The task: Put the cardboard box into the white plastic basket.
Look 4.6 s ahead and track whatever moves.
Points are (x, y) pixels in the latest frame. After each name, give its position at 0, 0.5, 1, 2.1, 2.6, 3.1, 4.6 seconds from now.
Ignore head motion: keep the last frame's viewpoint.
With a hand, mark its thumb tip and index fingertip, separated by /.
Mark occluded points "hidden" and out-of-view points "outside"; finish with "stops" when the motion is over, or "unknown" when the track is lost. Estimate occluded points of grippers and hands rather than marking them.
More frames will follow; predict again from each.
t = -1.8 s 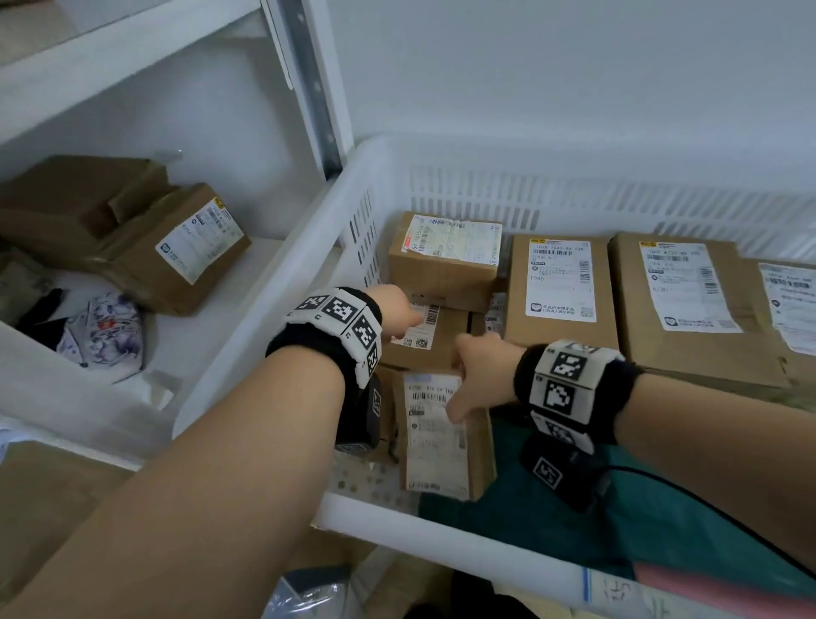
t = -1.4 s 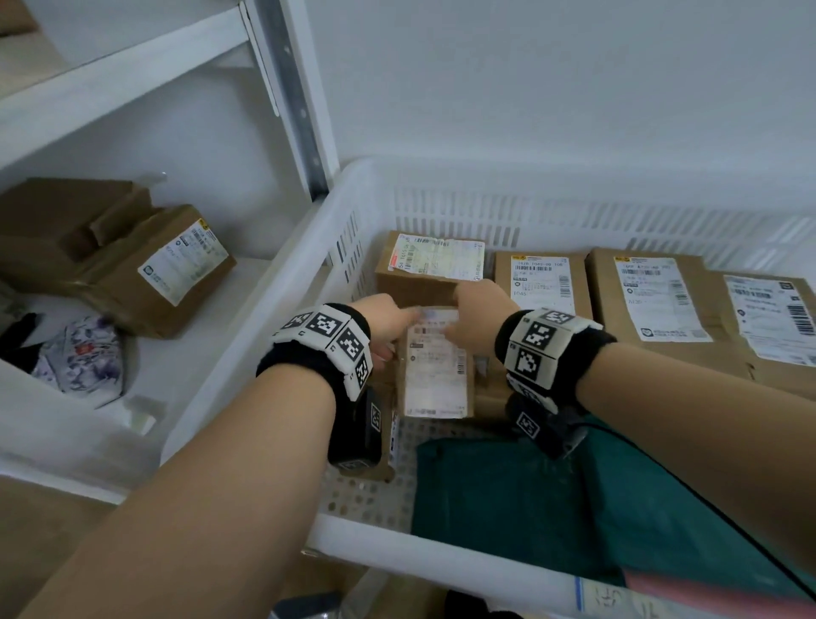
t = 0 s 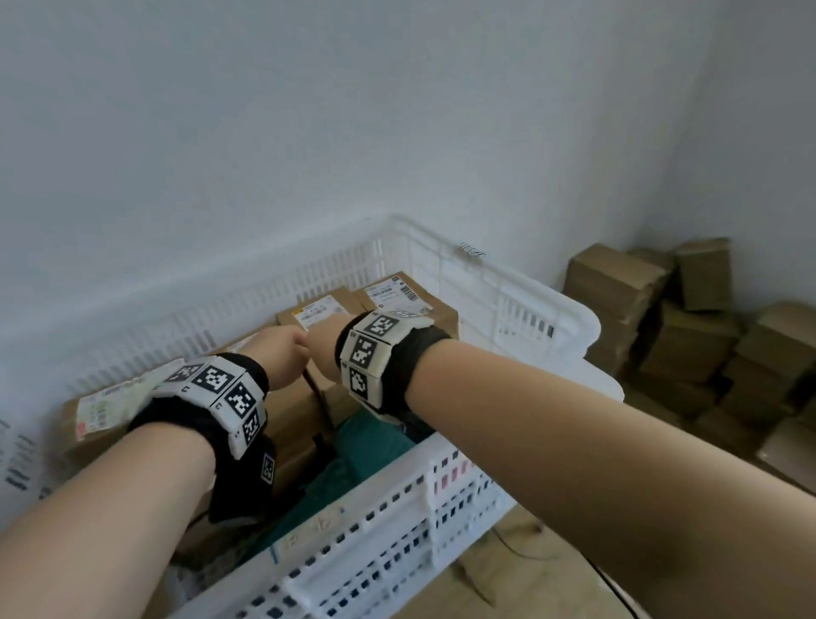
small cardboard box with red-marked label: (99, 604) (99, 604) (99, 604) outside (32, 602) (73, 541) (45, 492)
left hand: (299, 348)/(307, 364) (310, 319)/(313, 326) (214, 368)/(216, 362) (69, 460)/(84, 449) (67, 442)/(76, 447) (10, 480)/(24, 486) (124, 530)/(119, 473)

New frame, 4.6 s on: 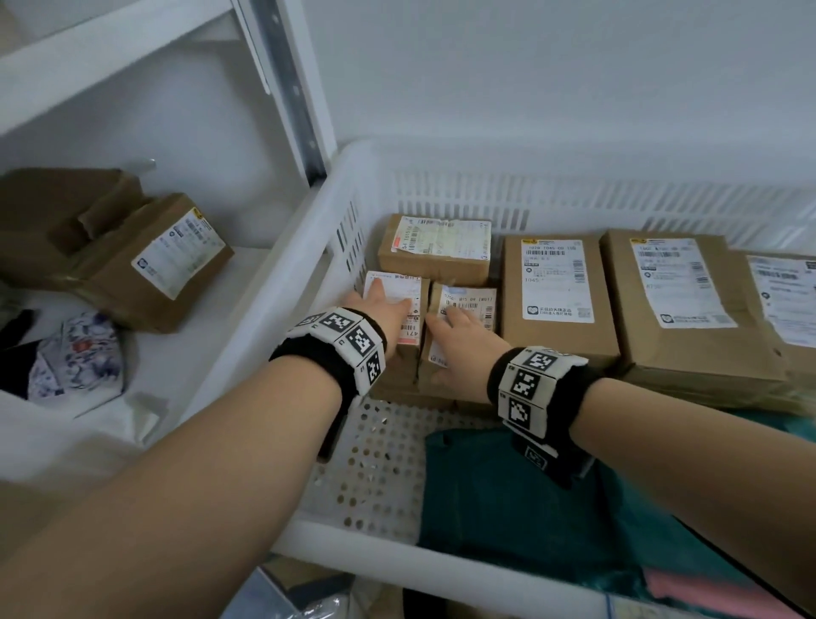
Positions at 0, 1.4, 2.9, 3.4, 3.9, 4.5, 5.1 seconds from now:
cardboard box with greenish label: (437, 246) (428, 266) (438, 246) stops
teal mailer bag: (510, 500) (510, 500) (510, 500) (510, 500) (510, 500) (510, 500) (494, 492)
left hand: (392, 353)/(403, 302) (385, 255)/(389, 213) unknown
right hand: (428, 373)/(426, 306) (406, 289)/(453, 249) (455, 367)/(431, 304) (445, 363)/(437, 327) (516, 483)/(518, 439) (510, 490)/(523, 453) (522, 469)/(505, 430)

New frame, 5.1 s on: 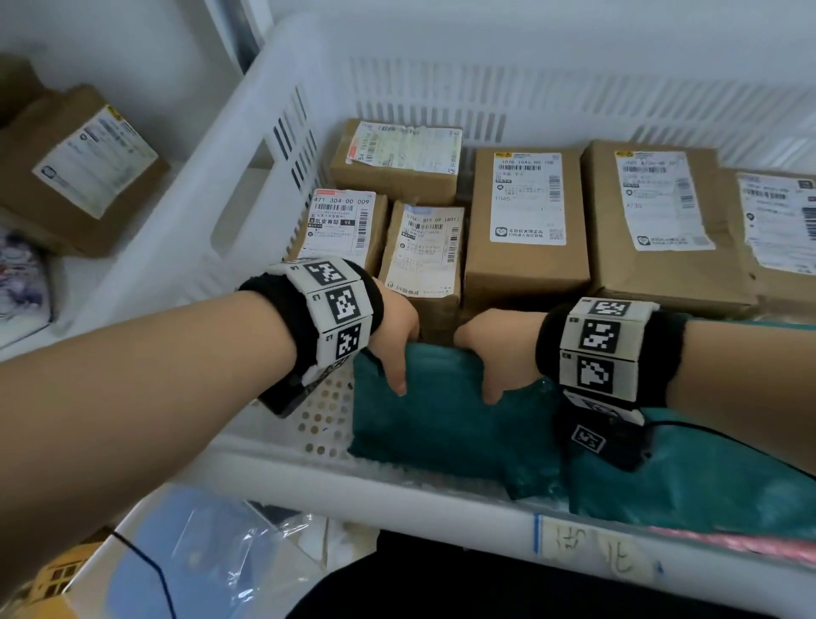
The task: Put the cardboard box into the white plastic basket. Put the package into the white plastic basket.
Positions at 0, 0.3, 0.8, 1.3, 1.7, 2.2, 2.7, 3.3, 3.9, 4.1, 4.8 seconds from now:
teal mailer bag: (449, 419) (397, 386) (432, 381) (399, 395) (377, 410) (367, 393) (395, 410) stops
teal mailer bag with large label: (695, 466) (695, 466) (695, 466) (695, 466) (695, 466) (695, 466) (695, 466) (747, 430) (745, 337) (745, 316) (494, 334)
left hand: (411, 385)/(401, 352) (360, 318)/(379, 316) (368, 301)/(415, 304) (347, 307)/(403, 291) (386, 231)/(411, 229) (363, 228)/(386, 224) (501, 269)/(482, 279) (640, 397)/(600, 344) (564, 294)/(560, 314) (552, 286)/(570, 279) (427, 204)/(433, 198)
right hand: (479, 397)/(466, 359) (430, 379)/(477, 388) (428, 408)/(390, 375) (408, 425)/(397, 348) (383, 469)/(371, 354) (364, 458)/(356, 347) (492, 336)/(488, 342) (647, 401)/(638, 342) (642, 333)/(627, 320) (654, 259)/(634, 264) (482, 277)/(467, 257)

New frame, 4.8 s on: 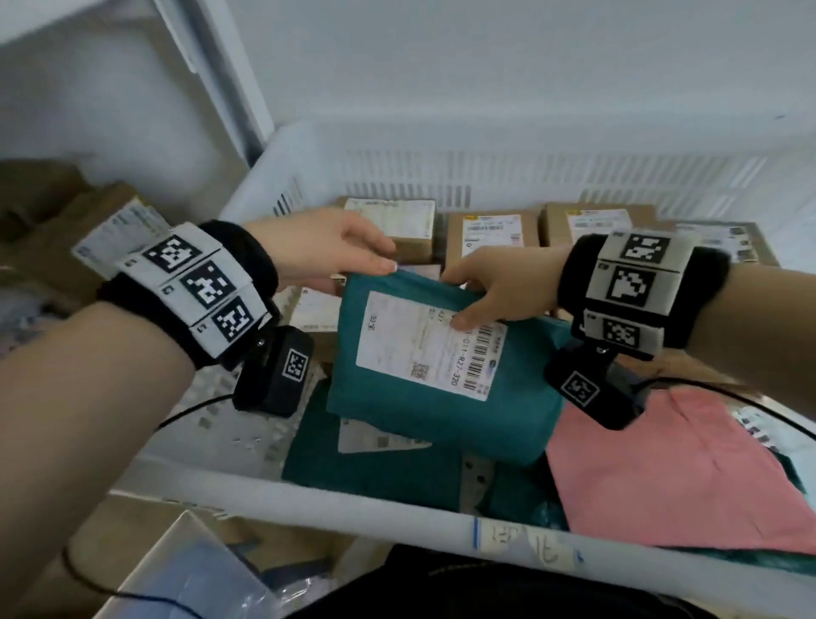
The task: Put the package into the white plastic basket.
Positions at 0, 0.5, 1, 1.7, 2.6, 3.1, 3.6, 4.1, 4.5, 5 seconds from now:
teal mailer bag with large label: (440, 368) (357, 459) (366, 455) (468, 471) stops
pink mailer with handwritten label: (669, 472) (669, 472) (669, 472) (711, 472) (642, 346) (496, 350) (349, 446) (355, 447) (396, 471) (396, 471)
pink mailer bag: hidden hidden hidden hidden (669, 488) (669, 488) (669, 488) (669, 488) (669, 488) (696, 482)
left hand: (395, 265)/(402, 259) (374, 258)/(378, 250) (400, 287)/(404, 279) (589, 506)/(652, 444) (555, 335)/(556, 333) (430, 214)/(433, 203) (366, 250)/(374, 247) (379, 271)/(381, 280) (536, 364)/(531, 357) (624, 480)/(640, 446)
right hand: (445, 323)/(435, 307) (370, 408)/(347, 379) (386, 440)/(353, 412) (603, 351)/(589, 356) (603, 364)/(622, 345) (528, 301)/(512, 312) (373, 405)/(353, 380) (390, 459)/(349, 421) (546, 341)/(530, 348) (647, 342)/(610, 339)

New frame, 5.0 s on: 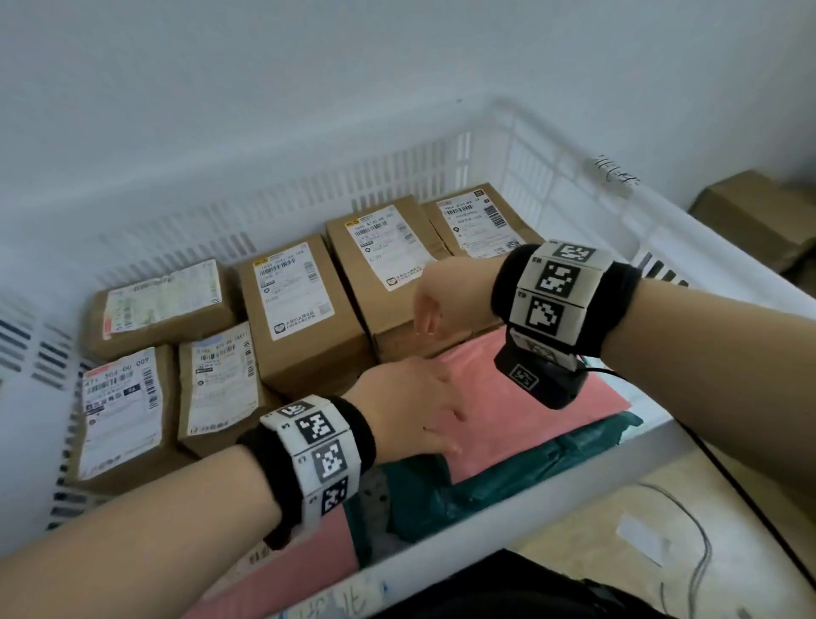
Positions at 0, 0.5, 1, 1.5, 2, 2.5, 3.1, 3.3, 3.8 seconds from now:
pink mailer bag: (523, 408) (453, 360) (367, 352) (244, 543) (262, 548) (345, 526) stops
small teal mailer bag: hidden (491, 440) (491, 440) (491, 440) (491, 440) (491, 440) (500, 402) (464, 336) (378, 316)
left hand: (467, 443)/(473, 403) (407, 354)/(423, 366) (271, 315)/(285, 325) (146, 363)/(171, 335) (166, 382)/(192, 388) (351, 377)/(338, 377) (446, 419)/(474, 404) (400, 345)/(407, 340) (268, 289)/(302, 261)
right hand: (436, 319)/(413, 327) (401, 324)/(406, 323) (357, 297)/(364, 303) (218, 475)/(212, 464) (300, 567)/(231, 553) (362, 347)/(359, 370) (457, 303)/(444, 316) (417, 293)/(459, 306) (383, 275)/(378, 265)

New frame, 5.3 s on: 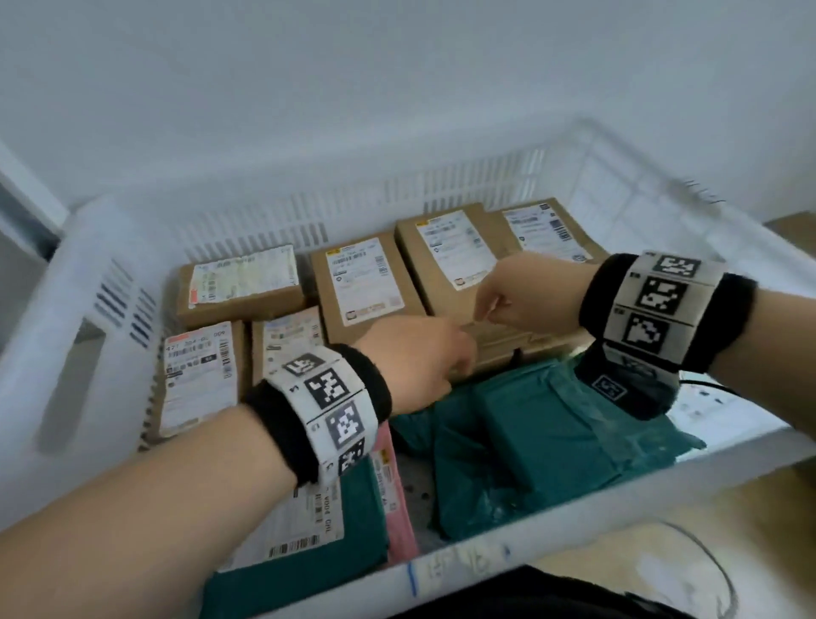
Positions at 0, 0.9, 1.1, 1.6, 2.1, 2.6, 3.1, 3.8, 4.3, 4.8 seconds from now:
teal mailer with yellow-marked label: (567, 428) (591, 434) (581, 419) (559, 355) (482, 360) (280, 527) (277, 534) (330, 436) stops
left hand: (453, 372)/(472, 364) (542, 464)/(589, 401) (537, 430)/(570, 386) (514, 347)/(508, 331) (441, 287)/(442, 287) (263, 317)/(269, 334) (291, 329)/(268, 363) (459, 350)/(443, 354) (573, 496)/(582, 412) (558, 486)/(534, 426)
right hand: (483, 309)/(467, 320) (520, 302)/(520, 307) (525, 294)/(523, 299) (565, 342)/(537, 305) (475, 317)/(464, 309) (256, 466)/(258, 441) (270, 549)/(239, 543) (515, 349)/(528, 349) (534, 327)/(539, 330) (533, 326)/(543, 332)

